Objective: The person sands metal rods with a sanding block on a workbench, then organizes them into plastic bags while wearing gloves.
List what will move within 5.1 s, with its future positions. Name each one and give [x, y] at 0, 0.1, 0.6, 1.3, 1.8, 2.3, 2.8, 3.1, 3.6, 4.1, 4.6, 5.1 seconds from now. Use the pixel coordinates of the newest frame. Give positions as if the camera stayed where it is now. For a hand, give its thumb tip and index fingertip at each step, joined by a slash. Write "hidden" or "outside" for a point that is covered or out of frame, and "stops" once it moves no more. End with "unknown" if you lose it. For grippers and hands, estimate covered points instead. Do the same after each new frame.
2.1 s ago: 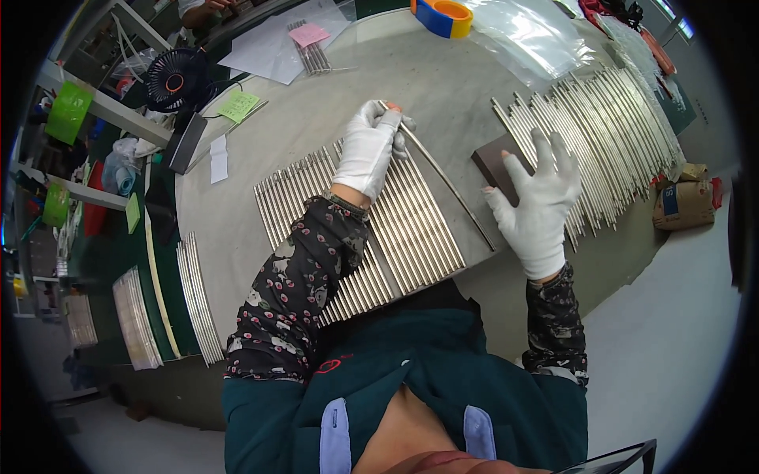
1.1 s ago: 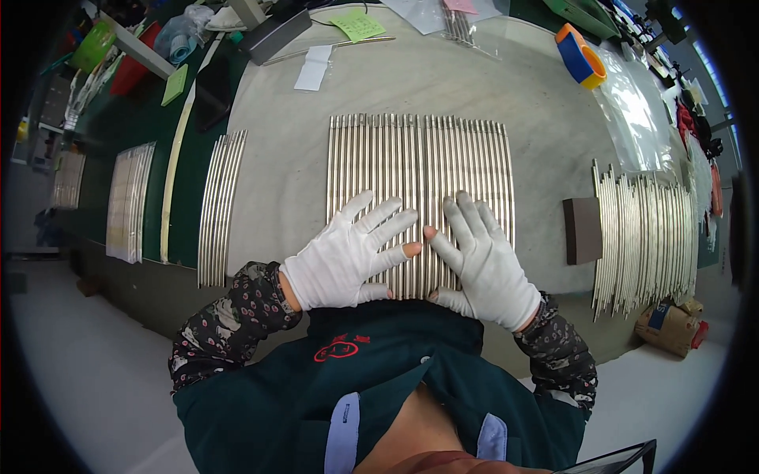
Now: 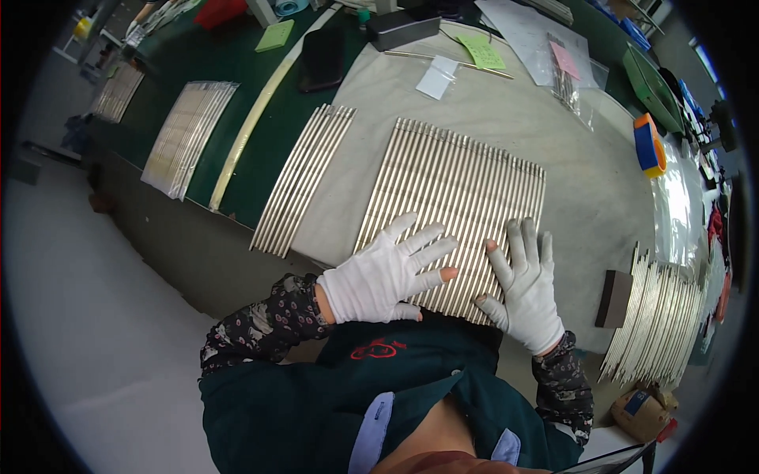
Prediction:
dark brown sanding block: [614, 299] [614, 299] [614, 299] [614, 299] [614, 299] [614, 299] [614, 299] [614, 299] [614, 299] [614, 299] [614, 280] [622, 148]
batch of metal rods: [453, 213] [451, 210] [385, 189] [380, 195] [394, 201] [394, 186] stops
small bunch of metal rods: [301, 178] [301, 178] [291, 161] [289, 166] [292, 167] [285, 173] [285, 173] [285, 173] [285, 173] [285, 173] [285, 173] hidden
left hand: [414, 317]/[454, 269] [404, 316]/[440, 268] [291, 239]/[294, 173] [298, 230]/[299, 170] [307, 197]/[309, 137] [327, 115]/[322, 79] [338, 119]/[331, 84] [336, 116]/[332, 81] [335, 111]/[333, 83] [321, 93]/[323, 48] [304, 76]/[315, 24] [529, 235]/[575, 225]
right hand: [474, 300]/[491, 239] [461, 301]/[472, 237] [385, 296]/[376, 218] [426, 291]/[433, 224] [569, 448]/[604, 382] [547, 287]/[551, 261] [552, 282]/[556, 261] [553, 281]/[556, 262] [555, 278]/[557, 261] [551, 281]/[555, 265] [601, 293]/[626, 266] [643, 305]/[647, 317]

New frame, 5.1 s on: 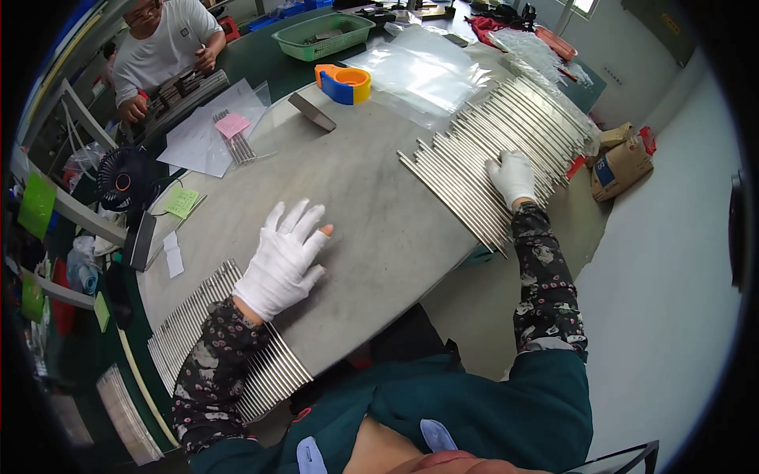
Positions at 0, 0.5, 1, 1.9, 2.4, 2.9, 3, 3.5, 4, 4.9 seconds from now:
batch of metal rods: [472, 180] [460, 189] [384, 266] [381, 278] [392, 279] [395, 271] [395, 271] [391, 269] [393, 272] [383, 272]
left hand: [312, 271]/[324, 227] [400, 266]/[411, 230] [381, 303]/[390, 254] [426, 254]/[424, 208] [420, 258]/[423, 209] [400, 185]/[401, 164] [396, 182]/[399, 165] [383, 191]/[385, 158] [382, 245]/[386, 194] [317, 235]/[315, 198]
right hand: [484, 160]/[501, 158] [473, 162]/[494, 168] [413, 230]/[426, 226] [452, 209]/[439, 201] [468, 231]/[453, 215] [538, 279]/[514, 248] [534, 278]/[511, 249] [510, 292]/[515, 254] [490, 301]/[504, 258] [433, 379]/[430, 376]

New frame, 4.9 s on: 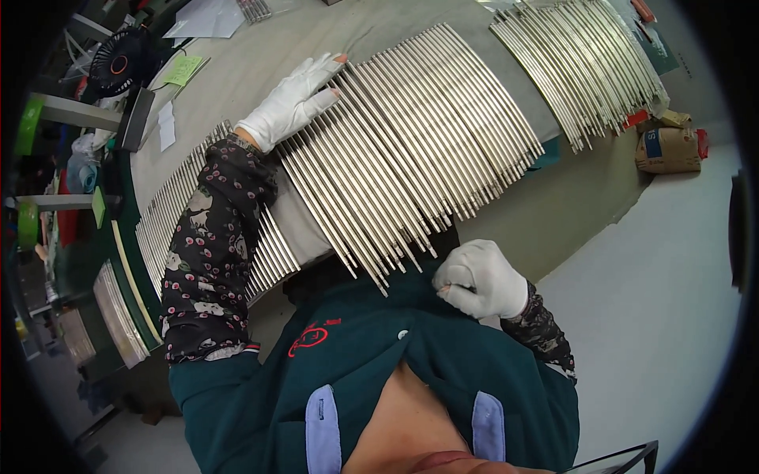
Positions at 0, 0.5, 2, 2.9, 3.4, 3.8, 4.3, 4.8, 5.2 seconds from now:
dark brown sanding block: hidden hidden hidden outside [480, 113] [476, 162] [449, 191] [511, 242] [499, 239]
batch of metal rods: [409, 148] [401, 154] [405, 145] [399, 152] [395, 151] [394, 149] [395, 149] [403, 147] [413, 151]
left hand: [336, 97]/[340, 58] [333, 153]/[338, 89] [354, 157]/[372, 97] [377, 170]/[383, 116] [356, 160]/[371, 102] [357, 155]/[368, 98] [360, 159]/[372, 101] [361, 161]/[372, 102] [382, 148]/[390, 82]
right hand: [443, 292]/[441, 288] [420, 317]/[405, 307] [430, 280]/[416, 259] [345, 6]/outside [480, 147]/[488, 97] [468, 201]/[475, 141] [445, 229]/[442, 174] [504, 278]/[512, 232] [490, 278]/[500, 233]

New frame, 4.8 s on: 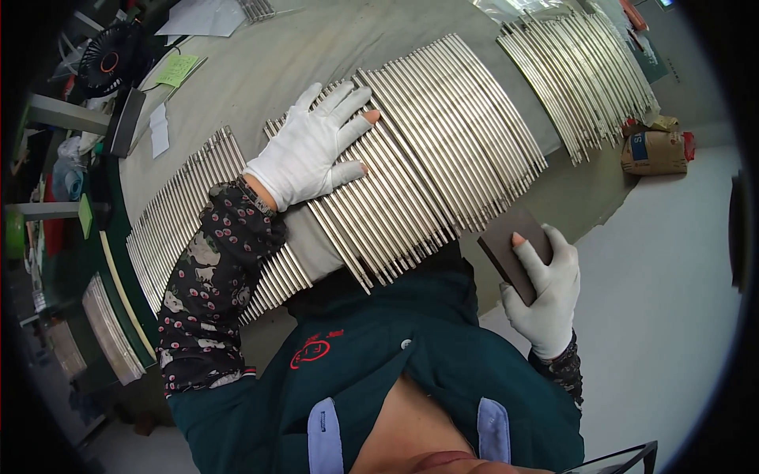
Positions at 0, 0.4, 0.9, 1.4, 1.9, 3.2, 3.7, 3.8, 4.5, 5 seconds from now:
dark brown sanding block: [518, 251] [501, 248] [530, 207] [510, 172] [499, 155] [552, 212] [549, 205] [551, 202] [537, 143] [560, 170]
batch of metal rods: [409, 156] [417, 161] [411, 159] [405, 155] [402, 154] [415, 161] [418, 157] [420, 156] [419, 156] [426, 149]
left hand: [366, 171]/[378, 110] [390, 158]/[398, 91] [435, 142]/[450, 91] [442, 149]/[452, 95] [439, 145]/[454, 93] [488, 133]/[497, 91] [482, 143]/[492, 96] [487, 139]/[495, 95] [498, 137]/[501, 93] [498, 128]/[504, 80]
right hand: [508, 284]/[517, 241] [493, 284]/[504, 241] [517, 240]/[534, 195] [503, 206]/[509, 159] [495, 189]/[498, 144] [543, 243]/[557, 204] [541, 234]/[555, 197] [542, 231]/[557, 194] [531, 177]/[544, 138] [549, 199]/[565, 158]

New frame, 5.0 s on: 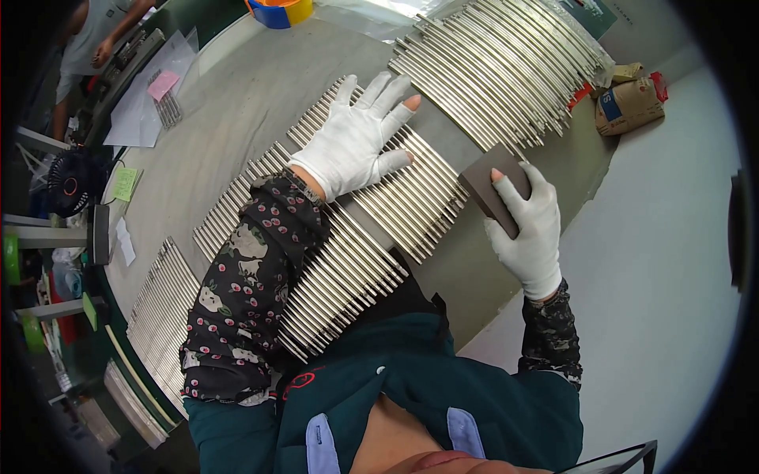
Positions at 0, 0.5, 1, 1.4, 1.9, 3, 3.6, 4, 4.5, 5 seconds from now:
dark brown sanding block: [496, 187] [479, 180] [468, 167] [519, 209] [491, 168] [479, 155] [496, 125] [461, 161] [512, 165] [510, 211]
left hand: [413, 164]/[412, 106] [398, 172]/[393, 114] [396, 171]/[393, 114] [403, 141]/[409, 131] [406, 151]/[412, 137] [419, 141]/[420, 132] [419, 141]/[421, 131] [420, 140]/[418, 132] [417, 140]/[419, 133] [398, 165]/[422, 132]
right hand: [492, 221]/[496, 174] [475, 204]/[469, 161] [475, 204]/[473, 159] [510, 240]/[527, 196] [487, 198]/[495, 156] [489, 180]/[487, 140] [477, 167]/[476, 125] [480, 180]/[479, 137] [507, 197]/[513, 153] [500, 240]/[512, 201]

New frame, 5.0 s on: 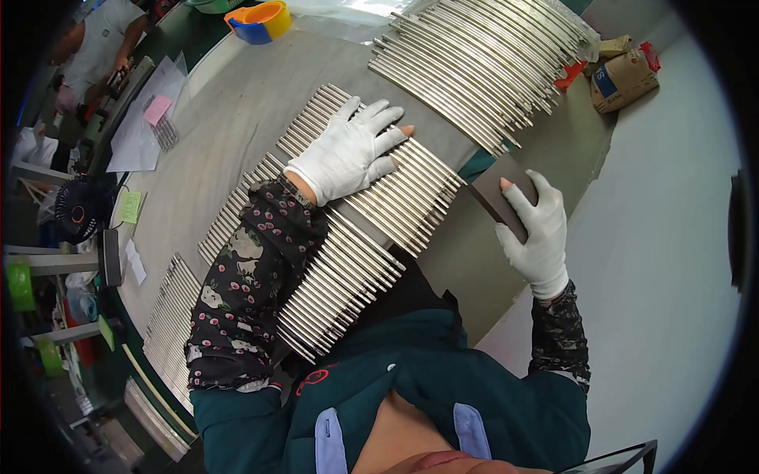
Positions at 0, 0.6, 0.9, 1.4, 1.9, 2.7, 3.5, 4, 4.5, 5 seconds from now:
dark brown sanding block: [505, 196] [483, 218] [484, 220] [457, 249] [479, 246] [476, 226] [423, 193] [459, 217] [419, 186] [432, 194]
left hand: [388, 163]/[408, 127] [396, 154]/[407, 118] [394, 155]/[408, 117] [387, 156]/[402, 112] [353, 212]/[363, 152] [348, 152]/[337, 105] [348, 145]/[321, 102] [352, 142]/[322, 97] [353, 142]/[321, 98] [358, 136]/[325, 92]
right hand: [500, 227]/[506, 185] [486, 249]/[486, 208] [486, 254]/[484, 213] [463, 283]/[459, 246] [483, 277]/[482, 240] [470, 262]/[475, 218] [435, 233]/[425, 189] [460, 249]/[454, 206] [434, 226]/[422, 183] [440, 230]/[431, 187]

